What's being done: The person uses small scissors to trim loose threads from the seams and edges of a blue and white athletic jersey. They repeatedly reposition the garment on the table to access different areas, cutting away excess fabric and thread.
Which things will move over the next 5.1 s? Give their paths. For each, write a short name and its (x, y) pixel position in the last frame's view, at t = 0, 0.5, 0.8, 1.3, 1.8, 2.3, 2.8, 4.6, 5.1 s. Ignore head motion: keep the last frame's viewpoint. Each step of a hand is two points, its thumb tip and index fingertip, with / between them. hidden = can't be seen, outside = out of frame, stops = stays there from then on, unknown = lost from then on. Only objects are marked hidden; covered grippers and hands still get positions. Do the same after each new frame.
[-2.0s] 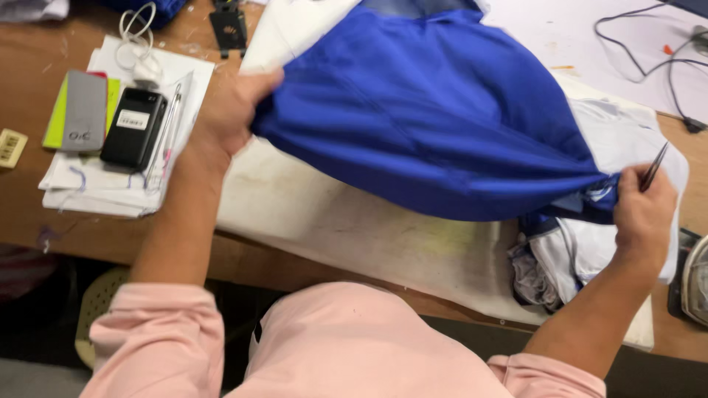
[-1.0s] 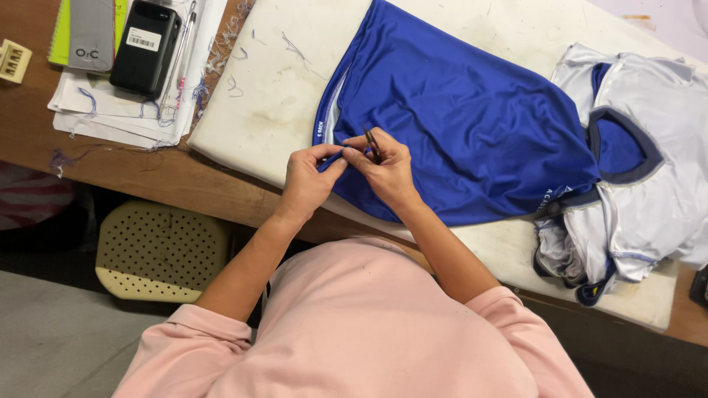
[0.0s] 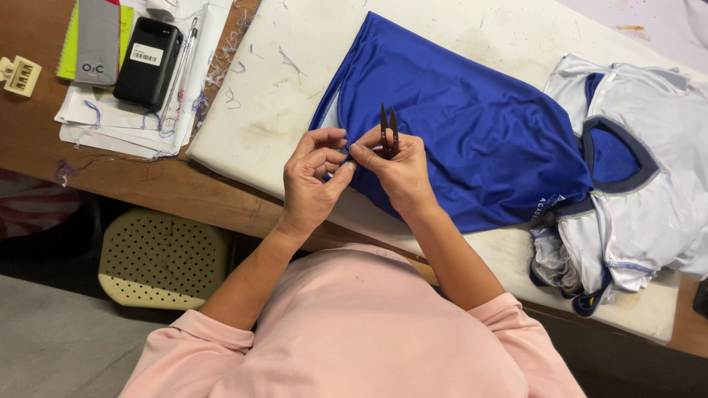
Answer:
blue athletic jersey: (459, 135) (461, 139) (470, 139) (464, 138) (463, 137) (464, 138) (466, 140) (546, 133) (423, 153)
small black thread snips: (388, 133) (410, 118) (415, 130) (389, 166) (387, 166) (391, 164) (393, 176) hidden (476, 209)
left hand: (351, 164)/(348, 167) (354, 163)/(356, 160) (350, 158)/(365, 141) (358, 162)/(374, 141) (360, 165)/(377, 139) (359, 165)/(374, 139) (349, 173)/(365, 135) (293, 34)/outside (295, 194)/(277, 168)
right hand: (352, 149)/(355, 151) (378, 131)/(375, 137) (412, 130)/(398, 127) (382, 165)/(389, 166) (378, 167)/(388, 166) (383, 166)/(392, 166) (386, 190)/(392, 172) outside (465, 213)/(463, 204)

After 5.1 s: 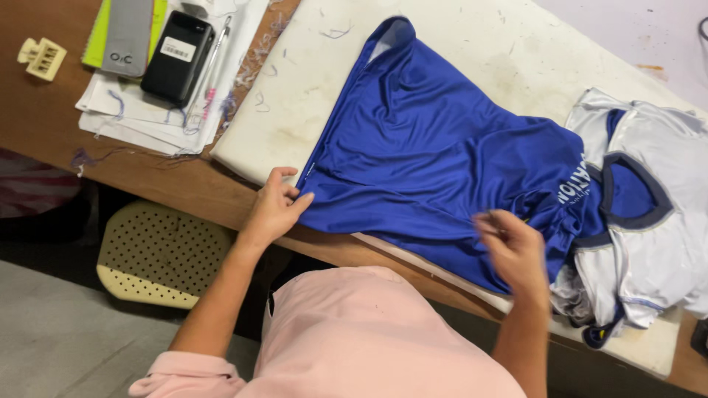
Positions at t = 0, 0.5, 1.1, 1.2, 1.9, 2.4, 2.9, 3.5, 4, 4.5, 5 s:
blue athletic jersey: (442, 166) (442, 156) (458, 164) (455, 164) (421, 129) (414, 129) (373, 118) (401, 146) (401, 146) (405, 146) (384, 154)
small black thread snips: (492, 227) (448, 203) (403, 192) (396, 189) (545, 250) (512, 250) (492, 183) (582, 204) (503, 211) (570, 176) (473, 184)
left hand: (312, 197)/(296, 171) (319, 205)/(308, 168) (347, 197)/(354, 171) (348, 199)/(359, 173) (377, 147)/(378, 125) (365, 130)/(363, 127) (353, 143)/(348, 138) (333, 121)/(330, 121) (375, 152)/(375, 141) (480, 209)/(491, 178) (421, 201)/(426, 167)
right hand: (480, 229)/(479, 220) (433, 203)/(432, 206) (383, 193)/(382, 183) (370, 190)/(372, 179) (533, 236)/(535, 236) (499, 239)/(494, 241) (488, 179)/(491, 181) (568, 189)/(560, 194) (489, 197)/(496, 199) (558, 169)/(537, 175) (459, 184)/(437, 168)

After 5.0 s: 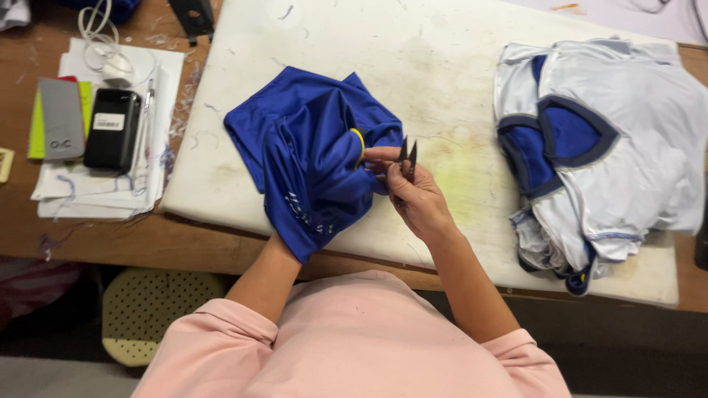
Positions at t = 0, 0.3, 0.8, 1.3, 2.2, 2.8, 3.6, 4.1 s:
blue athletic jersey: (315, 155) (312, 152) (341, 153) (334, 149) (333, 148) (337, 152) (339, 154) (331, 152)
small black thread snips: (407, 160) (379, 177) (518, 173) (441, 180) (391, 169) (394, 173) (400, 175) (402, 197)
left hand: (362, 189)/(360, 156) (344, 182)/(345, 158) (303, 188)/(315, 173) (264, 185)/(267, 161) (353, 200)/(350, 191) (349, 192)/(346, 191) (346, 183)/(344, 192) (359, 191)/(362, 182)
right hand: (393, 164)/(371, 154) (378, 172)/(371, 159) (505, 170)/(500, 154) (417, 172)/(421, 177) (367, 185)/(371, 183) (388, 171)/(379, 172) (378, 190)/(378, 186) (385, 194)/(387, 187)

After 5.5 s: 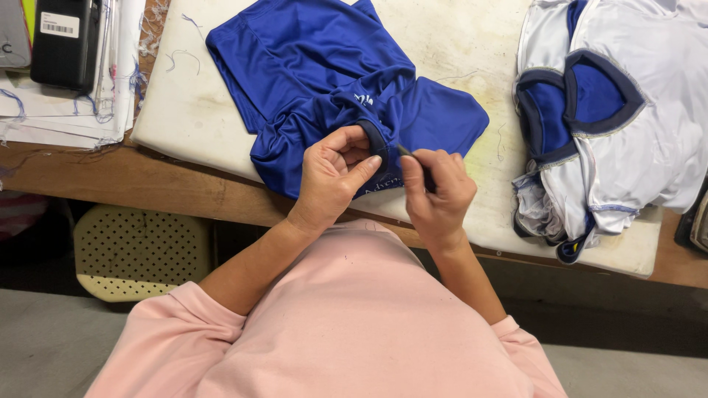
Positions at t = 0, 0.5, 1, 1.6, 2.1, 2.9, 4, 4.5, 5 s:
blue athletic jersey: (343, 99) (338, 94) (353, 99) (346, 99) (346, 102) (352, 98) (333, 98) (345, 43) hidden
small black thread snips: (416, 165) (408, 165) (494, 141) (415, 143) (435, 184) (511, 127) (446, 153) (562, 194) (639, 186)
white inside-out jersey with navy trim: (644, 108) (644, 108) (644, 108) (644, 108) (644, 108) (644, 108) (644, 108) (644, 108) (667, 137)
left hand: (378, 159)/(380, 135) (379, 163)/(392, 136) (339, 178)/(349, 169) (323, 172)/(322, 163) (302, 139)/(295, 143) (247, 124)/(241, 131) (312, 188)/(317, 128) outside unknown
right hand: (407, 156)/(415, 157) (399, 154)/(409, 151) (480, 136)/(483, 137) (395, 159)/(406, 119) (416, 185)/(414, 176) (494, 120)/(491, 117) (427, 151)/(434, 143) (552, 180)/(561, 170) (633, 166)/(633, 167)

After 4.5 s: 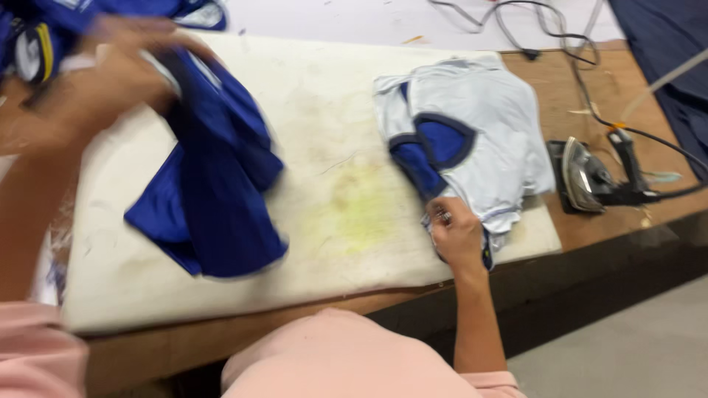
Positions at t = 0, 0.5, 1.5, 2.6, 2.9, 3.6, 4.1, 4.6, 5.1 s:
small black thread snips: (445, 217) (505, 185) (282, 234) (302, 158) (297, 164) (308, 216) (292, 209) (301, 213) (283, 224)
white inside-out jersey with navy trim: (483, 144) (501, 144) (215, 264) (234, 258) (227, 265) (216, 270) (206, 264) (211, 280) (206, 278)
right hand: (433, 209)/(434, 199) (492, 173)/(494, 173) (289, 229)/(286, 218) (280, 176)/(284, 179) (279, 175)/(283, 179) (282, 223)/(292, 224) (277, 237)/(275, 223) (276, 225)/(274, 209) (268, 222)/(281, 217)

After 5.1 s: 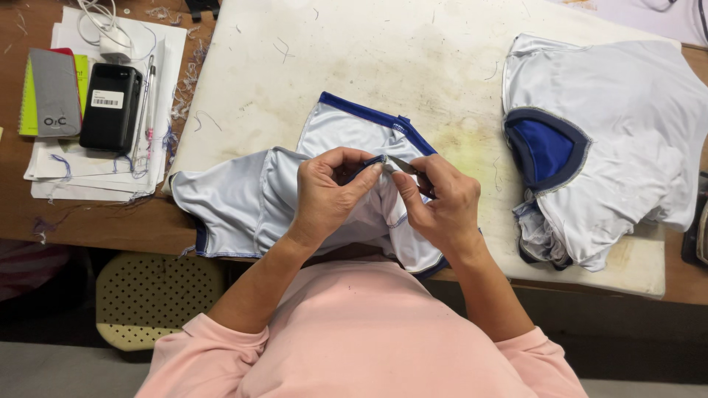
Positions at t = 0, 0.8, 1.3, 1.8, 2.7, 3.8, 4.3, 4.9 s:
small black thread snips: (413, 174) (490, 158) (483, 153) (456, 162) (470, 128) (415, 193) (416, 195) (481, 157)
white inside-out jersey with navy trim: (326, 201) (348, 216) (354, 211) (358, 210) (354, 205) (337, 190) stops
left hand: (378, 170)/(377, 163) (350, 214)/(368, 195) (379, 227)/(389, 209) (417, 177)/(417, 173) (395, 174)/(399, 150) (389, 191)/(400, 157) (388, 192)/(400, 154) (389, 200)/(392, 144)
right hand: (401, 168)/(412, 167) (479, 168)/(462, 164) (473, 164)/(456, 156) (436, 165)/(436, 154) (438, 136)/(439, 135) (404, 191)/(416, 189) (406, 193)/(417, 193) (448, 152)/(443, 152)

